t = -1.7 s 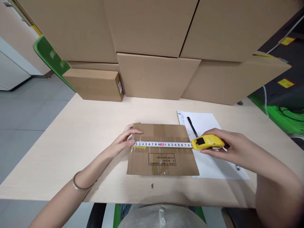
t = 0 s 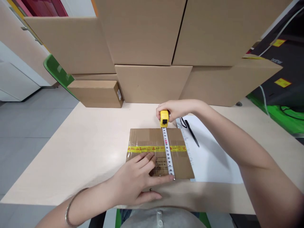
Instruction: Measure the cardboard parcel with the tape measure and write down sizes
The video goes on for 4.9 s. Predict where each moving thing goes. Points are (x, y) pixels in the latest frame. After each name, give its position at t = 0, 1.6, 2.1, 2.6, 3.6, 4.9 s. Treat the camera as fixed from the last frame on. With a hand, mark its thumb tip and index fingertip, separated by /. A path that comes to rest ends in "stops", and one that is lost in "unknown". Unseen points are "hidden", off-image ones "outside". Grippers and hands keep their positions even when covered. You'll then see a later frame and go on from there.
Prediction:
yellow tape measure: (164, 118) (134, 135) (156, 136) (177, 136) (153, 156) (154, 158)
black pen: (192, 133) (192, 133) (192, 133) (192, 133) (192, 133) (209, 137)
left hand: (162, 198)/(173, 176) (132, 170)/(118, 133) (131, 170)/(130, 144) (132, 171)/(124, 140) (131, 138)/(135, 134) (131, 137)/(135, 134)
right hand: (172, 120)/(162, 122) (129, 148)/(134, 137) unknown

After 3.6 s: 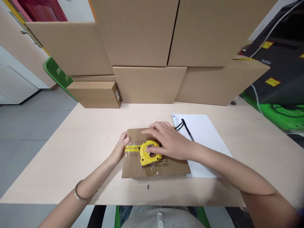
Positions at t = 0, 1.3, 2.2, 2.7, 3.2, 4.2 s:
yellow tape measure: (150, 153) (151, 154) (151, 154) (151, 154) (151, 154) (132, 141)
black pen: (188, 130) (204, 134) (203, 133) (203, 132) (186, 130) (183, 131)
left hand: (129, 136)/(133, 133) (129, 135)/(133, 133) (129, 136)/(133, 133) (129, 136)/(134, 133) (129, 136)/(130, 127) (117, 134)/(133, 129)
right hand: (146, 145)/(148, 136) (180, 138)/(189, 140) (181, 137)/(190, 140) (182, 137)/(190, 138) (185, 135)/(193, 144) (130, 149)/(125, 134)

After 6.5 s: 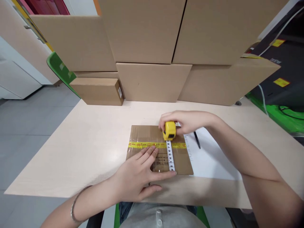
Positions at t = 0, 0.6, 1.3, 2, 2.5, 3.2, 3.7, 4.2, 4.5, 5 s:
cardboard parcel with yellow tape: (159, 149) (159, 150) (156, 147) (164, 146) (163, 144) (164, 144) (157, 159) (157, 157) stops
yellow tape measure: (170, 130) (172, 127) (198, 137) (147, 130) (192, 134) (158, 130) (155, 137) (151, 155) stops
black pen: (197, 139) (197, 139) (197, 139) (197, 139) (197, 139) (197, 139) (197, 139) (197, 139) (197, 139) (196, 129)
left hand: (162, 190)/(175, 173) (162, 193)/(169, 168) (131, 129)/(140, 127) (134, 163)/(123, 126) (133, 162)/(133, 136) (134, 162)/(129, 132) (128, 133)/(137, 130) unknown
right hand: (175, 130)/(164, 133) (174, 132)/(165, 130) (194, 141)/(191, 140) (145, 142)/(142, 125) (189, 144)/(183, 133) (157, 138)/(154, 131) (149, 142)/(148, 128) (159, 138)/(156, 132) (194, 130)/(204, 139) (192, 135)/(201, 140)

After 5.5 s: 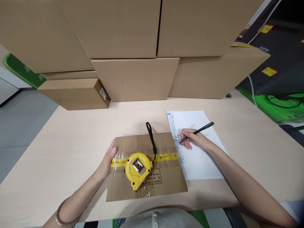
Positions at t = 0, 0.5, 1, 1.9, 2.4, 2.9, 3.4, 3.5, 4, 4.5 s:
yellow tape measure: (138, 169) (138, 169) (138, 169) (138, 169) (138, 169) (138, 178) (120, 159) (132, 160) (193, 146) (118, 163)
black pen: (197, 132) (198, 135) (198, 134) (184, 126) (175, 129) (170, 145) stops
right hand: (179, 134)/(183, 139) (176, 142)/(184, 141) (176, 141)/(184, 141) (179, 132)/(192, 141) (176, 132)/(175, 131) (140, 196)/(137, 165) (121, 171)/(111, 153) (128, 176)/(126, 156) (189, 157)/(190, 150) (114, 174)/(110, 160)

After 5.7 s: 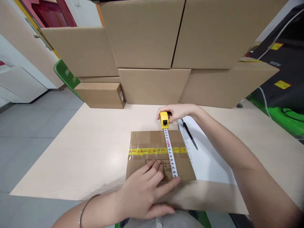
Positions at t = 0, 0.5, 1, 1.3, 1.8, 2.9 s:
cardboard parcel with yellow tape: (160, 155) (158, 155) (158, 152) (161, 142) (164, 153) (163, 150)
yellow tape measure: (164, 119) (177, 177) (195, 140) (221, 138) (136, 140) (172, 138)
left hand: (175, 218)/(178, 178) (163, 206)/(167, 186) (133, 136)/(142, 134) (130, 151)/(130, 128) (132, 169)/(124, 133) (133, 169)/(127, 135)
right hand: (164, 120)/(161, 120) (179, 176)/(174, 178) (190, 139)/(199, 150) (212, 139)/(214, 145) (134, 150)/(139, 142) (170, 150)/(175, 144)

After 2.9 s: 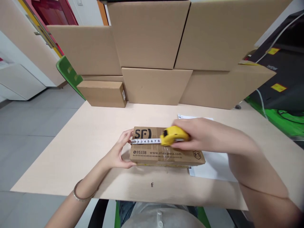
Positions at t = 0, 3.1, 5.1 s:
cardboard parcel with yellow tape: (166, 148) (156, 158) hidden
yellow tape measure: (175, 136) (164, 159) (164, 159)
left hand: (136, 166)/(131, 132) (135, 133)/(138, 135) unknown
right hand: (174, 146)/(179, 141) (188, 147)/(197, 150) (187, 144)/(198, 150)

